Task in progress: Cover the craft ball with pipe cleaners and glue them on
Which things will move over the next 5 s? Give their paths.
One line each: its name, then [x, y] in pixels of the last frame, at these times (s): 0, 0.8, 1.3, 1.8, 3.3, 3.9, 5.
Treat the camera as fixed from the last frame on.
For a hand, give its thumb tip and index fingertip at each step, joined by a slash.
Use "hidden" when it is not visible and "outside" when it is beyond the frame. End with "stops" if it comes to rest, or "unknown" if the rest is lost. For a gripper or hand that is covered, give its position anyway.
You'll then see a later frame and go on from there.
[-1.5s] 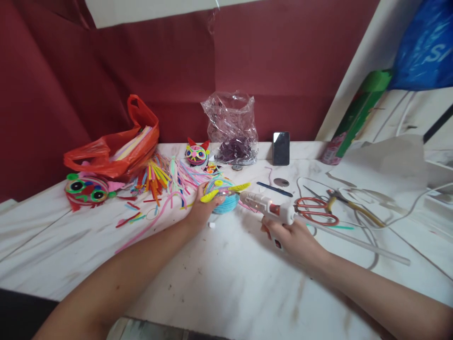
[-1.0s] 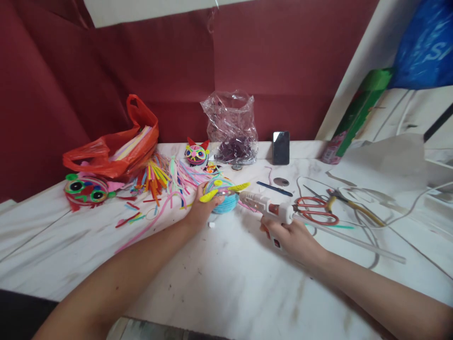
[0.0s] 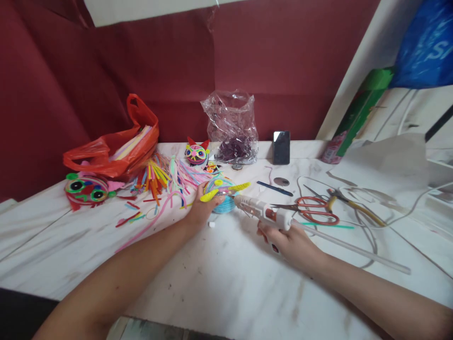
blue craft ball with yellow ears: [222, 195] [222, 196] [186, 165] [160, 178] [194, 201] [216, 205] [209, 207]
white hot glue gun: [266, 212] [267, 209] [273, 193] [264, 202] hidden [262, 199] [262, 199]
left hand: [223, 197]/[212, 181] [224, 197]/[212, 183] [178, 157]/[177, 155] [150, 172]/[155, 166] [198, 198]/[188, 187] [215, 203]/[203, 189] [207, 204]/[195, 186]
right hand: [261, 224]/[262, 236] [263, 222]/[264, 233] [282, 207]/[284, 208] [279, 215]/[277, 205] [215, 202]/[211, 204] [241, 203]/[227, 202] [237, 210]/[225, 207]

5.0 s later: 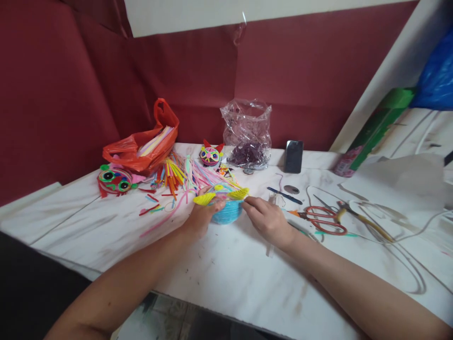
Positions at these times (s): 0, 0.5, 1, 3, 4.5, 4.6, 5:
blue craft ball with yellow ears: [226, 205] [226, 206] [226, 206] [224, 205] [228, 196] [233, 194] [237, 201]
light blue pipe cleaner: hidden hidden hidden [255, 198] hidden hidden [236, 177]
right hand: [252, 210]/[241, 206] [251, 211]/[237, 205] [244, 210]/[237, 205] [239, 215]/[229, 204] [234, 208]/[234, 192] [238, 203]/[237, 188] [243, 206]/[242, 184]

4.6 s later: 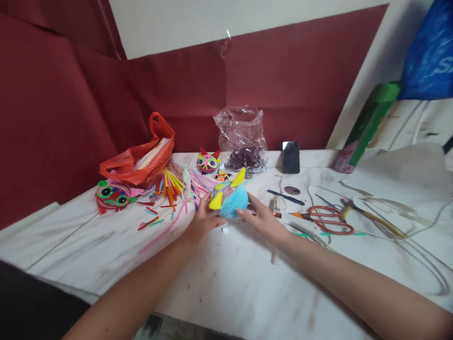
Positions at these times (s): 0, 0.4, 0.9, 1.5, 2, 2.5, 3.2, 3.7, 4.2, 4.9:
blue craft ball with yellow ears: [231, 200] [236, 207] [232, 212] [233, 216] [234, 217] [231, 209] [228, 209] [233, 213] [234, 217] [231, 214]
light blue pipe cleaner: hidden [234, 182] [230, 182] [234, 182] [235, 182] [242, 194] [243, 195] [240, 192] [253, 180] hidden
right hand: [237, 210]/[236, 194] [243, 212]/[240, 189] [239, 221]/[235, 193] [239, 216]/[235, 200] [240, 215]/[238, 203] [247, 197]/[246, 199] [252, 196]/[253, 205] [248, 197]/[247, 199] [245, 210]/[239, 204] [242, 212]/[242, 214]

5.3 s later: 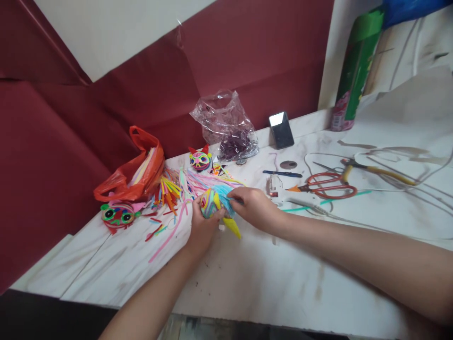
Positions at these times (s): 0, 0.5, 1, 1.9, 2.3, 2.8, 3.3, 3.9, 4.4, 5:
light blue pipe cleaner: hidden hidden hidden hidden hidden hidden [238, 185] [246, 202] [221, 176] [200, 181]
left hand: [222, 209]/[207, 196] [222, 211]/[208, 197] [225, 209]/[210, 197] [229, 212]/[213, 197] [224, 208]/[211, 196] [223, 209]/[211, 196] [214, 203]/[207, 196] [222, 210]/[214, 200] [213, 202]/[212, 199] [212, 202]/[220, 200]
right hand: [233, 200]/[228, 203] [233, 214]/[227, 213] [232, 201]/[230, 200] [231, 200]/[235, 199] [231, 203]/[227, 201] [232, 201]/[223, 197] [252, 177]/[246, 177] [233, 208]/[220, 204] [236, 207]/[222, 189] [229, 218]/[220, 187]

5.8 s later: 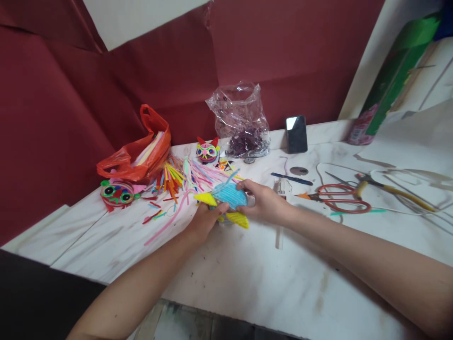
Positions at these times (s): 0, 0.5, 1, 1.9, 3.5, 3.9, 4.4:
light blue pipe cleaner: [231, 177] [241, 175] [251, 176] [244, 216] [258, 181] [261, 181] [264, 189]
left hand: [228, 203]/[229, 199] [231, 205]/[226, 198] [233, 209]/[225, 195] [228, 205]/[219, 190] [230, 209]/[220, 188] [229, 208]/[221, 188] [236, 214]/[225, 191]
right hand: [239, 208]/[237, 192] [238, 206]/[240, 192] [237, 202]/[245, 191] [234, 212]/[224, 211] [242, 178]/[245, 171] [268, 154]/[265, 154] [239, 203]/[236, 190]

